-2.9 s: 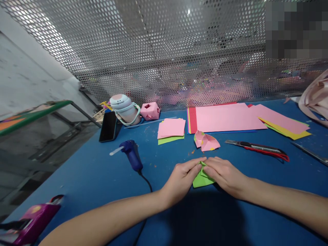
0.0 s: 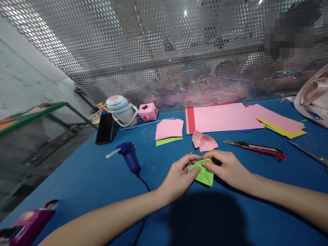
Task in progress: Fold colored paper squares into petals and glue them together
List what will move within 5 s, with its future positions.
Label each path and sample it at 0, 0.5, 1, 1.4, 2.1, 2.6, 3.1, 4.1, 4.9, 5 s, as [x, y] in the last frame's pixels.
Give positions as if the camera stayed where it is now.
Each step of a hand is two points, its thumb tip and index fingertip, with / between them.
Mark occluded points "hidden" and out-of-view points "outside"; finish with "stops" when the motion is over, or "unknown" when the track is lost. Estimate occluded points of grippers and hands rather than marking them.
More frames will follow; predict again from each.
folded green paper square: [203, 173] [203, 173] [203, 177] [201, 175] [203, 177] [197, 172] [202, 174] [205, 182] [201, 178] [201, 176]
left hand: [202, 166]/[202, 160] [201, 166]/[202, 163] [203, 173]/[204, 168] [202, 169]/[202, 167] [203, 171]/[203, 174] [199, 163]/[197, 164] [199, 162]/[207, 161] [203, 167]/[212, 165] [199, 168]/[202, 170] [199, 168]/[203, 168]
right hand: [204, 162]/[202, 163] [203, 164]/[206, 169] [201, 167]/[210, 174] [202, 167]/[204, 171] [204, 162]/[210, 175] [204, 166]/[209, 174] [203, 163]/[206, 169] [204, 166]/[206, 175] [205, 168]/[203, 171] [205, 169]/[203, 172]

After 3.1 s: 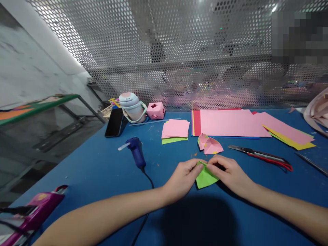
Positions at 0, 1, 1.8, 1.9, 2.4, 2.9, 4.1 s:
folded green paper square: [206, 176] [209, 184] [205, 181] [205, 178] [207, 177] [205, 175] hidden
left hand: [203, 165]/[211, 164] [207, 170]/[216, 169] [203, 170]/[205, 172] [203, 170]/[207, 170] [201, 168]/[206, 167] [206, 173]/[207, 165] [183, 151]/[185, 151]
right hand: [208, 165]/[209, 172] [209, 169]/[210, 177] [209, 171]/[207, 174] [210, 171]/[207, 174] [210, 166]/[209, 170] [210, 167]/[208, 169] [197, 147]/[188, 147]

